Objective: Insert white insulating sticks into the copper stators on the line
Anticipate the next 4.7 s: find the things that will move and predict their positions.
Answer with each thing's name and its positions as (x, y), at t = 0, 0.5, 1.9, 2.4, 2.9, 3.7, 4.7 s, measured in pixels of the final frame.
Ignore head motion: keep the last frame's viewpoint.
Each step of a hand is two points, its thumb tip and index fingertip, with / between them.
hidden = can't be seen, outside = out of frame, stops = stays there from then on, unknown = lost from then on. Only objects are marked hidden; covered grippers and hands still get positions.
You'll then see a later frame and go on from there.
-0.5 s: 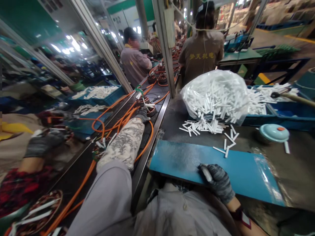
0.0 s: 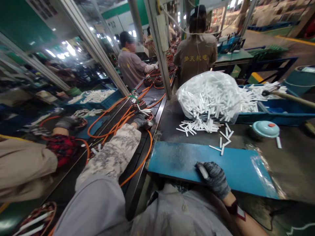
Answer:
copper-wound stator: hidden (178, 153) (180, 160) (180, 161) (183, 162) (181, 161) (180, 162)
right hand: (201, 166)/(197, 167) (200, 165)/(197, 165) (184, 153)/(180, 155) (183, 156)/(181, 153) (190, 155)/(188, 146) (187, 157)/(183, 153) (184, 158)/(181, 155)

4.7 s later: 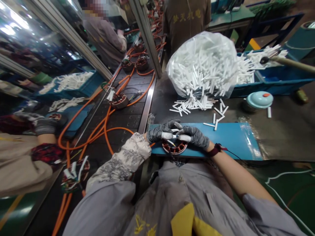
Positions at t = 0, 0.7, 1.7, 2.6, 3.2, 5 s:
copper-wound stator: (175, 142) (176, 143) (168, 134) (172, 134) (172, 134) (102, 162)
white insulating stick: (214, 119) (214, 119) (214, 119) (213, 119) (186, 135) hidden
left hand: (170, 136)/(177, 139) (185, 136)/(185, 127) (168, 146)/(174, 135) (176, 144)/(178, 133) (177, 144)/(178, 133) (109, 160)/(92, 155)
right hand: (179, 138)/(175, 136) (189, 140)/(189, 136) (171, 138)/(173, 142) (211, 125)/(213, 123) (187, 137)/(183, 135) (193, 142)/(193, 140)

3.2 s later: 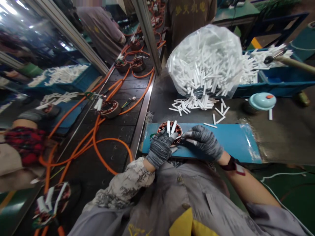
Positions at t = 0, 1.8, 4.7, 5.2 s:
copper-wound stator: (170, 134) (97, 161) hidden hidden
copper-wound stator: (138, 64) (138, 64) hidden (129, 71)
left hand: (176, 145)/(177, 134) (105, 160)/(86, 154) unknown
right hand: (186, 139)/(183, 136) (192, 142)/(192, 140) (194, 143)/(190, 142) (194, 143)/(189, 142)

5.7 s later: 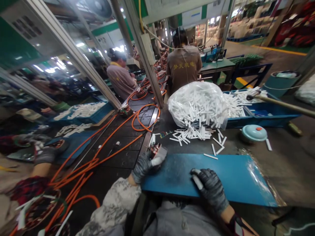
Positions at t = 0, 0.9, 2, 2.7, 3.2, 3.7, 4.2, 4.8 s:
copper-wound stator: (157, 155) (172, 173) (172, 171) (168, 176) (169, 179) stops
left hand: (163, 157)/(163, 149) (162, 143)/(165, 139) (180, 159)/(175, 153) (169, 165)/(166, 167) (182, 170)/(172, 168) (175, 162)/(175, 153) (167, 168)/(174, 164) (175, 175)/(172, 168)
right hand: (195, 174)/(192, 171) (188, 162)/(182, 156) (187, 158)/(183, 151) (170, 168)/(173, 168) (177, 169)/(174, 157) (178, 184)/(171, 172) (177, 175)/(170, 170) (174, 173)/(173, 170)

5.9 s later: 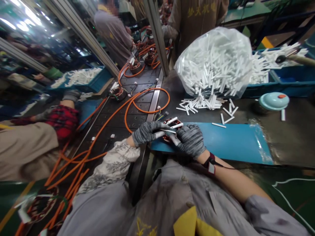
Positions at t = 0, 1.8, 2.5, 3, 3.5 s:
copper-wound stator: (171, 134) (176, 130) (158, 134) (109, 136) (106, 137)
white insulating stick: (219, 125) (189, 133) hidden hidden hidden
left hand: (164, 132)/(169, 127) (181, 142)/(184, 131) (161, 136)/(156, 121) (120, 135)/(109, 128) (155, 126)/(155, 118)
right hand: (168, 136)/(176, 137) (186, 133)/(183, 136) (208, 138)/(206, 136) (207, 140)/(204, 137) (206, 140)/(203, 137)

